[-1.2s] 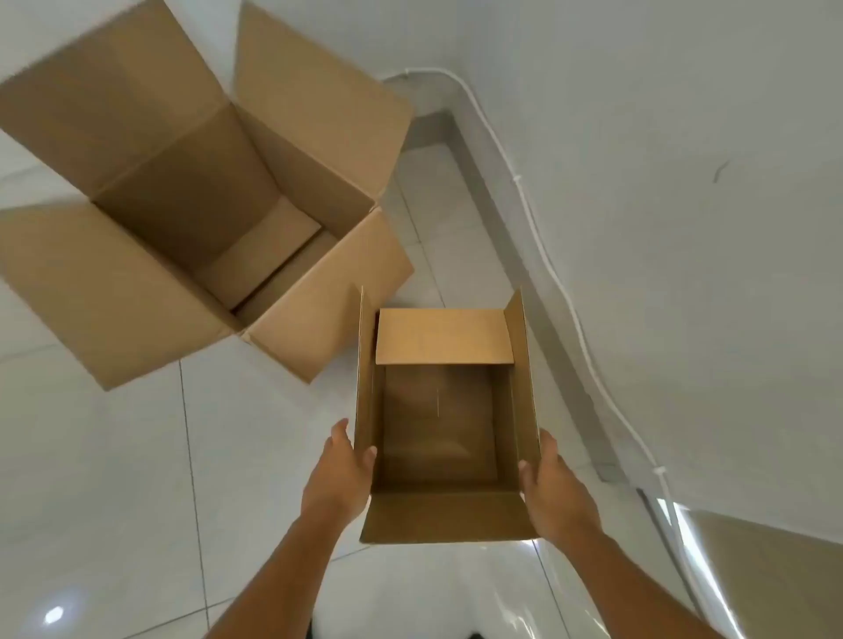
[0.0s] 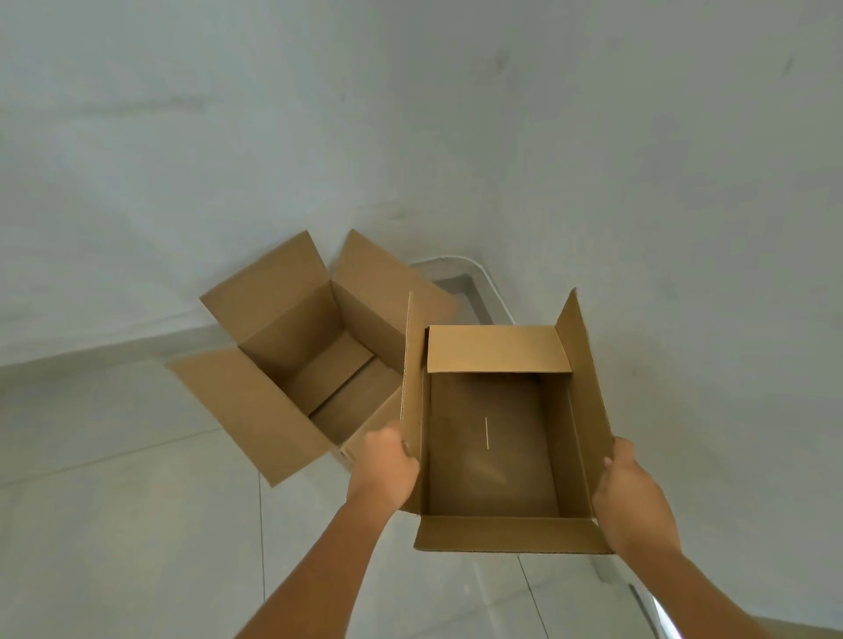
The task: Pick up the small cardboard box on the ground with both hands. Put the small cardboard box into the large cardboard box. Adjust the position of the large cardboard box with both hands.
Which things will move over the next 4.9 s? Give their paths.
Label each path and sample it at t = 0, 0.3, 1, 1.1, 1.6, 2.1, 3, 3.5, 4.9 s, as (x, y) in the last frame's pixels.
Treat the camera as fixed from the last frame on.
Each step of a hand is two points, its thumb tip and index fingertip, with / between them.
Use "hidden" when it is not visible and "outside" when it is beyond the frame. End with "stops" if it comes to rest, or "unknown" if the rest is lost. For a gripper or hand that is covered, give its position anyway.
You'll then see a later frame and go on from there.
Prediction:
small cardboard box: (498, 435) (398, 360) (318, 317) (317, 317) (322, 347) (328, 359) (240, 411) stops
large cardboard box: (332, 358) (332, 358) (332, 358) (332, 358) (332, 358) (332, 358) (327, 356) (301, 363) (104, 413)
left hand: (402, 440)/(406, 436) (292, 382)/(296, 372) (250, 364)/(253, 364) (256, 373)/(260, 374) (276, 389)/(271, 390) (300, 391)/(291, 374) (350, 422)/(346, 413) (297, 436)/(304, 431) (75, 504)/(90, 498)
right hand: (613, 475)/(616, 450) (514, 381)/(517, 357) (396, 295)/(396, 288) (387, 295)/(386, 289) (385, 324)/(383, 320) (392, 349)/(381, 331) (405, 386)/(396, 377) (368, 400)/(360, 397) (181, 455)/(174, 447)

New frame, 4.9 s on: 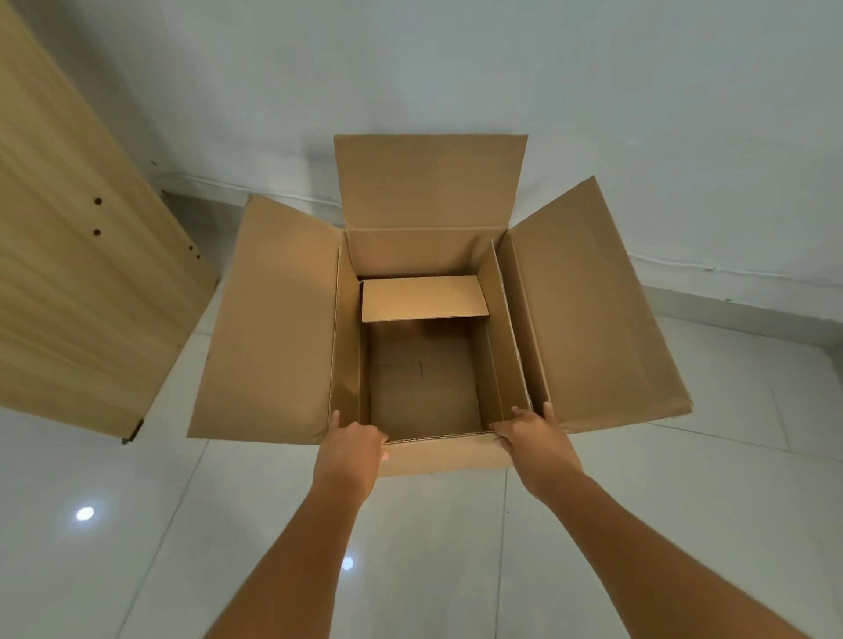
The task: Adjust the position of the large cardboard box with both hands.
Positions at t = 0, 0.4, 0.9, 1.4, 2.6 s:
large cardboard box: (431, 332) (345, 288) (234, 260) (132, 227) (122, 194)
left hand: (373, 442)/(379, 438) (304, 408)/(313, 405) (232, 381)/(242, 381) (148, 343)/(165, 337) (130, 305)/(146, 301)
right hand: (510, 439)/(492, 419) (436, 413)/(423, 401) (360, 395)/(350, 381) (259, 370)/(251, 356) (234, 332)/(224, 321)

